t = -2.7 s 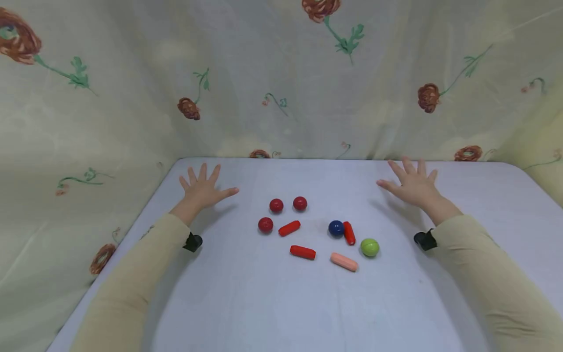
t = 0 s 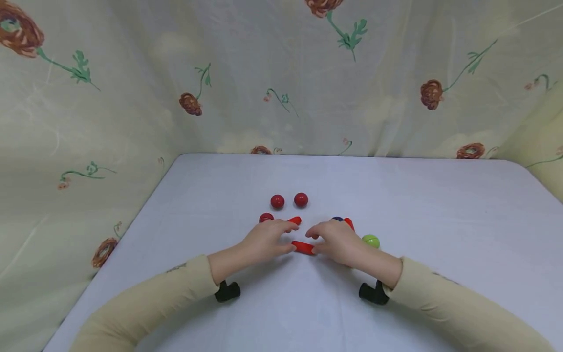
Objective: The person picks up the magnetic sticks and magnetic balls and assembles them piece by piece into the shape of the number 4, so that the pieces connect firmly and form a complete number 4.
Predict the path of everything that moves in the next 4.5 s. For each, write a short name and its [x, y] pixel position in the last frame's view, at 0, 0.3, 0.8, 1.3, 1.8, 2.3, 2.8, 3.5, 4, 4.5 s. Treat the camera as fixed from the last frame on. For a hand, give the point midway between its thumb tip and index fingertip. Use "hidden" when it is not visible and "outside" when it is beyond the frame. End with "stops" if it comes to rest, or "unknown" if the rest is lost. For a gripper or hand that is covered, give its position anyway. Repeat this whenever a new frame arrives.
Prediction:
red magnetic ball: [267, 219] [267, 219] [267, 219] [267, 219] [267, 219] [267, 219] [267, 220] [270, 233] [278, 246] [279, 245]
left hand: [301, 234] [301, 239] [300, 242] [301, 244] [301, 246] [298, 239] [276, 216] [279, 230] [288, 242] [288, 242]

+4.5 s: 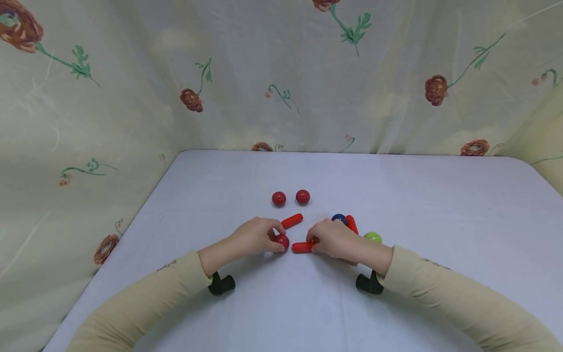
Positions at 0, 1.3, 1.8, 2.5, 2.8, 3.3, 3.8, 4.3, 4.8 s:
green magnetic ball: [373, 240] [373, 240] [373, 240] [372, 241] [372, 241] [371, 240] [351, 234] [328, 238] [323, 241]
right hand: [312, 243] [313, 236] [341, 215] [371, 234] [369, 236] [369, 235] [350, 232] [330, 234] [325, 237]

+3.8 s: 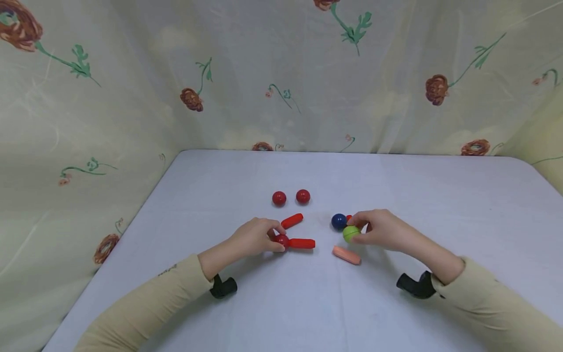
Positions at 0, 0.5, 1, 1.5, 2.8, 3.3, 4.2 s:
red magnetic stick: [303, 243] [302, 244] [303, 242] [301, 243] [308, 243] [309, 238] [311, 236]
red magnetic ball: [281, 242] [281, 243] [282, 243] [280, 245] [299, 262] [305, 259] [308, 257]
green magnetic ball: [351, 234] [328, 238] [323, 241] [322, 239] [316, 228] [312, 223] [313, 220]
left hand: [290, 239] [290, 239] [290, 239] [291, 242] [306, 256] [310, 254] [313, 252]
right hand: [351, 232] [330, 234] [325, 237] [323, 234] [323, 220] [345, 244] [340, 251]

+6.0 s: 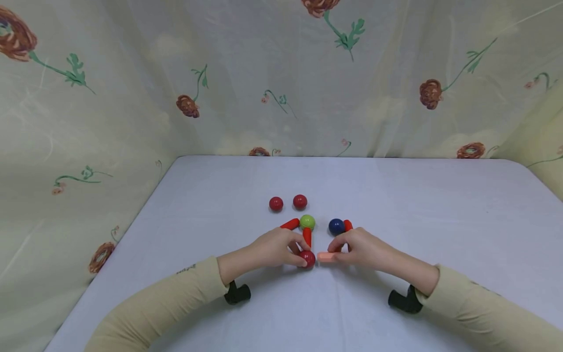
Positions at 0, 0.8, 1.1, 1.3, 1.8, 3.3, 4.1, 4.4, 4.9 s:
right hand: [332, 251] [330, 253] [330, 255] [332, 257] [331, 256] [335, 242] [335, 222] stops

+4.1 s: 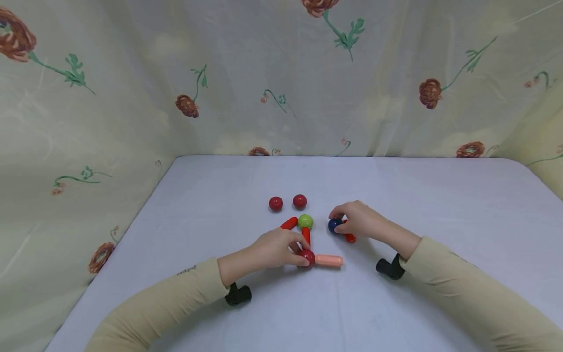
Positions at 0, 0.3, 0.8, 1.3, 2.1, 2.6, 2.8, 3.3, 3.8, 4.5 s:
blue magnetic ball: [336, 226] [336, 226] [338, 226] [345, 236] [355, 257] [351, 260] stops
right hand: [335, 221] [335, 221] [337, 222] [345, 231] [352, 253] [351, 257] [351, 258] [350, 257] [353, 229] [347, 222]

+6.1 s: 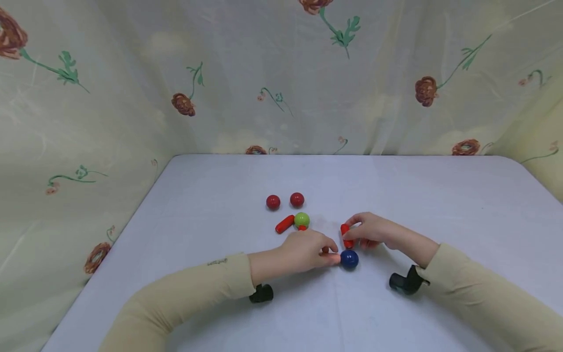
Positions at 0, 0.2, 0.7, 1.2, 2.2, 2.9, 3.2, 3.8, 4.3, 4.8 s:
red magnetic ball: [274, 202] [274, 202] [274, 202] [274, 202] [274, 202] [274, 202] [274, 202] [273, 202] [275, 200] [285, 192]
left hand: [340, 253] [342, 253] [343, 254] [343, 254] [343, 254] [307, 210] [290, 201] [284, 200] [285, 198] [295, 191]
right hand: [346, 229] [346, 231] [347, 233] [350, 241] [353, 251] stops

